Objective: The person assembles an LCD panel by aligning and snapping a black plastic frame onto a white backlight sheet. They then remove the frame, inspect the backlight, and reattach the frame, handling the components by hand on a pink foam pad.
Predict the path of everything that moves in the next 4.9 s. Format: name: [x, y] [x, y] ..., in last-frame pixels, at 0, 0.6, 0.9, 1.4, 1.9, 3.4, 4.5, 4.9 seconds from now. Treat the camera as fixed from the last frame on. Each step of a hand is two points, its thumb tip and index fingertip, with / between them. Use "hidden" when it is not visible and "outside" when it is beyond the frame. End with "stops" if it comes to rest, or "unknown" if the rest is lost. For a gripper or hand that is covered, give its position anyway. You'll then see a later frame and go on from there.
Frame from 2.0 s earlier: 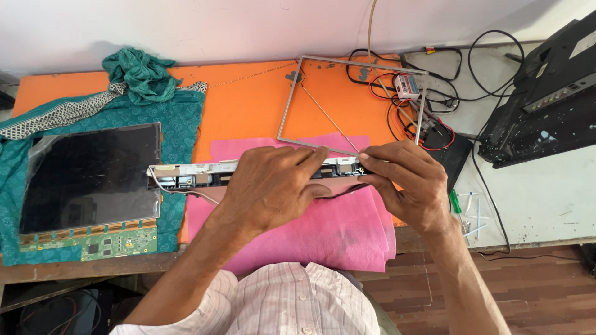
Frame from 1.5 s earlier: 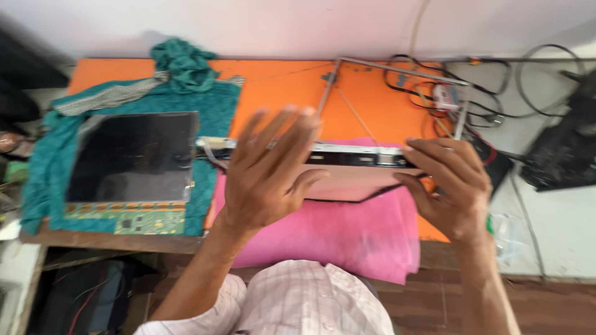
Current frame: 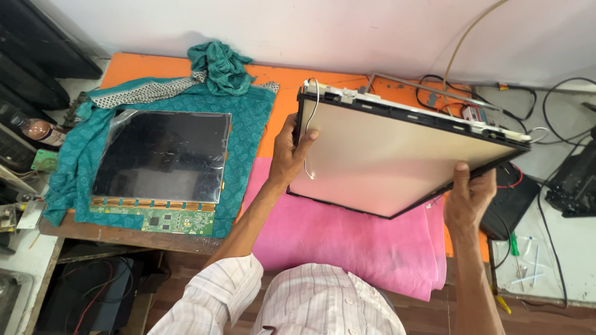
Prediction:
black plastic frame: [396, 149] [392, 152] [394, 155] [385, 157] [378, 150] [364, 157] [378, 147] [386, 155]
white backlight panel: [391, 160] [382, 161] [386, 167] [375, 170] [369, 163] [359, 162] [364, 156] [377, 163]
left hand: [318, 131]/[311, 122] [301, 147]/[301, 137] [295, 147]/[295, 119] [311, 145]/[301, 107] [307, 153]/[301, 117] [317, 157]/[306, 124] [309, 161]/[299, 102] [307, 179]/[299, 152]
right hand: [460, 163]/[464, 156] [455, 169]/[464, 163] [449, 183]/[464, 173] [439, 174]/[472, 168] [420, 180]/[525, 186] [351, 153]/[366, 140] [348, 146]/[367, 124] [344, 141]/[360, 123]

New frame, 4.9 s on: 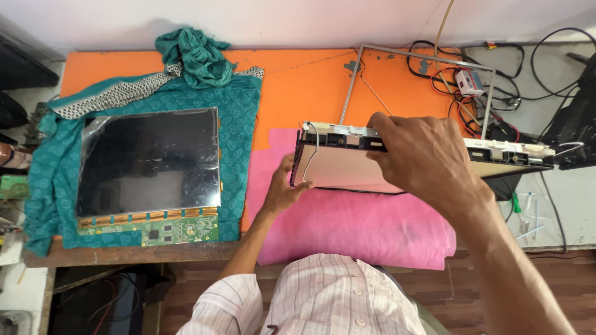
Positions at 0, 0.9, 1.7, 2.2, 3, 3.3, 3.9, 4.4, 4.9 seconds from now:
black plastic frame: [405, 156] [408, 152] [394, 99] [385, 163] [438, 184] [472, 175] [429, 177] [437, 183] [434, 192]
white backlight panel: [396, 166] [399, 163] [388, 105] [391, 181] [438, 191] [463, 184] [422, 184] [433, 183] [428, 192]
left hand: [317, 185]/[304, 157] [332, 201]/[322, 186] [287, 93]/[270, 85] [432, 188]/[420, 178] [451, 188]/[450, 180] [480, 177]/[474, 173] [335, 186]/[312, 162] [344, 201]/[316, 161] [375, 201]/[358, 186]
right hand: [369, 152]/[385, 132] [397, 152]/[417, 125] [483, 149]/[506, 134] [391, 194]/[388, 185] [520, 211]/[528, 201] [529, 194]/[564, 163] [514, 179]/[539, 169] [510, 184]/[533, 173] [499, 192]/[524, 174]

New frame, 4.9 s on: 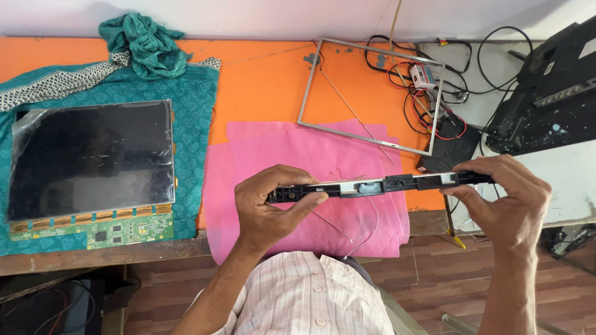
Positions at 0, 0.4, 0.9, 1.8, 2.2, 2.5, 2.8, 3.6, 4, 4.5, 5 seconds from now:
black plastic frame: [382, 186] [391, 186] [415, 178] [420, 176] [415, 177] [413, 178] [413, 177] [405, 197] [396, 197] [394, 207] [401, 213]
white backlight panel: [377, 186] [388, 186] [413, 181] [418, 176] [413, 174] [411, 177] [412, 178] [386, 179] [377, 179] [375, 182] [389, 187]
left hand: [325, 197]/[309, 182] [333, 202]/[313, 182] [374, 192]/[357, 167] [408, 191]/[393, 166] [405, 190]/[392, 168] [403, 188]/[389, 171] [408, 189]/[388, 180] [344, 216]/[328, 191] [344, 217]/[326, 196] [342, 229]/[323, 206] [337, 230]/[321, 205]
right hand: [441, 184]/[463, 167] [451, 189]/[468, 168] [424, 191]/[439, 158] [424, 182]/[437, 160] [426, 184]/[431, 161] [426, 184]/[432, 167] [425, 184]/[431, 169] [398, 206]/[409, 185] [381, 213]/[392, 187] [388, 207]/[394, 191] [460, 211]/[472, 185]

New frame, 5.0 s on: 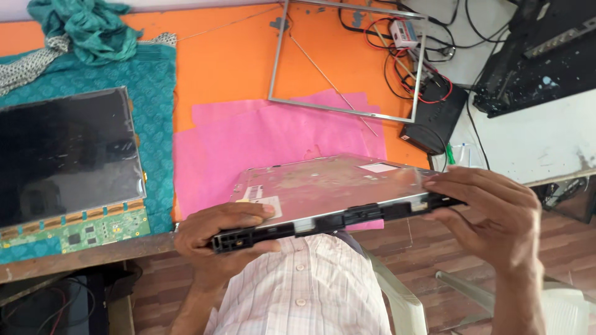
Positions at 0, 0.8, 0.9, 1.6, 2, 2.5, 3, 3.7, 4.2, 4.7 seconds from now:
black plastic frame: [349, 217] [372, 184] [373, 182] [372, 182] [375, 176] [363, 174] [346, 177] [380, 145] [337, 155] [313, 158]
white backlight panel: [335, 188] [372, 180] [373, 180] [375, 182] [377, 175] [365, 174] [347, 177] [375, 172] [334, 164] [307, 165]
left hand: [278, 243]/[257, 218] [284, 210]/[242, 171] [285, 205]/[243, 168] [432, 192]/[407, 174] [443, 185]/[419, 164] [435, 177]/[413, 162] [436, 176]/[417, 162] [258, 185]/[239, 166] [232, 181]/[231, 172] [224, 184]/[213, 167]
right hand: [418, 206]/[431, 176] [482, 169]/[503, 133] [476, 162]/[499, 129] [454, 171]/[455, 146] [452, 173]/[440, 146] [438, 170]/[430, 155] [407, 169]/[403, 152] [427, 155]/[427, 123] [316, 164]/[310, 154] [261, 171]/[257, 160]

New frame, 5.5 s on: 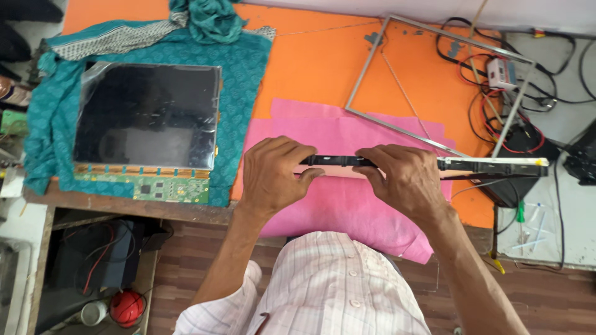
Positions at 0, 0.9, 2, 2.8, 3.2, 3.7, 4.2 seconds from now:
black plastic frame: [391, 164] [409, 164] [409, 165] [406, 162] [397, 158] [407, 161] [388, 139]
white backlight panel: [386, 171] [402, 172] [409, 176] [409, 177] [400, 174] [404, 173] [387, 144]
left hand: [322, 174]/[312, 155] [370, 169]/[361, 159] [410, 177]/[413, 158] [422, 176]/[422, 159] [421, 173]/[425, 149] [353, 168]/[331, 115] [310, 124]/[290, 108]
right hand: [357, 171]/[360, 153] [403, 170]/[411, 156] [487, 174]/[503, 160] [489, 173]/[533, 144] [474, 176]/[495, 157] [463, 169]/[484, 152] [468, 144]/[487, 131]

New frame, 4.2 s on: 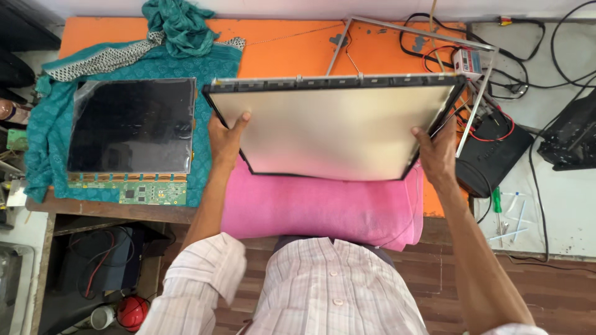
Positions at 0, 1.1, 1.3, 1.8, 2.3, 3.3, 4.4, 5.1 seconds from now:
black plastic frame: [331, 126] [321, 164] [315, 170] [310, 173] [308, 170] [323, 171] [221, 227] [214, 223]
white backlight panel: [331, 130] [323, 168] [317, 175] [312, 179] [309, 175] [316, 169] stops
left hand: [250, 114]/[235, 100] [248, 128]/[248, 130] [244, 134]/[243, 137] [245, 138]/[244, 142] [246, 145]/[236, 153] [271, 209]/[264, 195] [230, 245]/[232, 239] [221, 246]/[221, 239]
right hand: [413, 127]/[432, 114] [391, 151]/[396, 151] [390, 161]/[396, 160] [385, 159]/[390, 155] [372, 158]/[376, 161] [396, 170]/[395, 158] [278, 239]/[272, 222] [265, 245]/[252, 232]

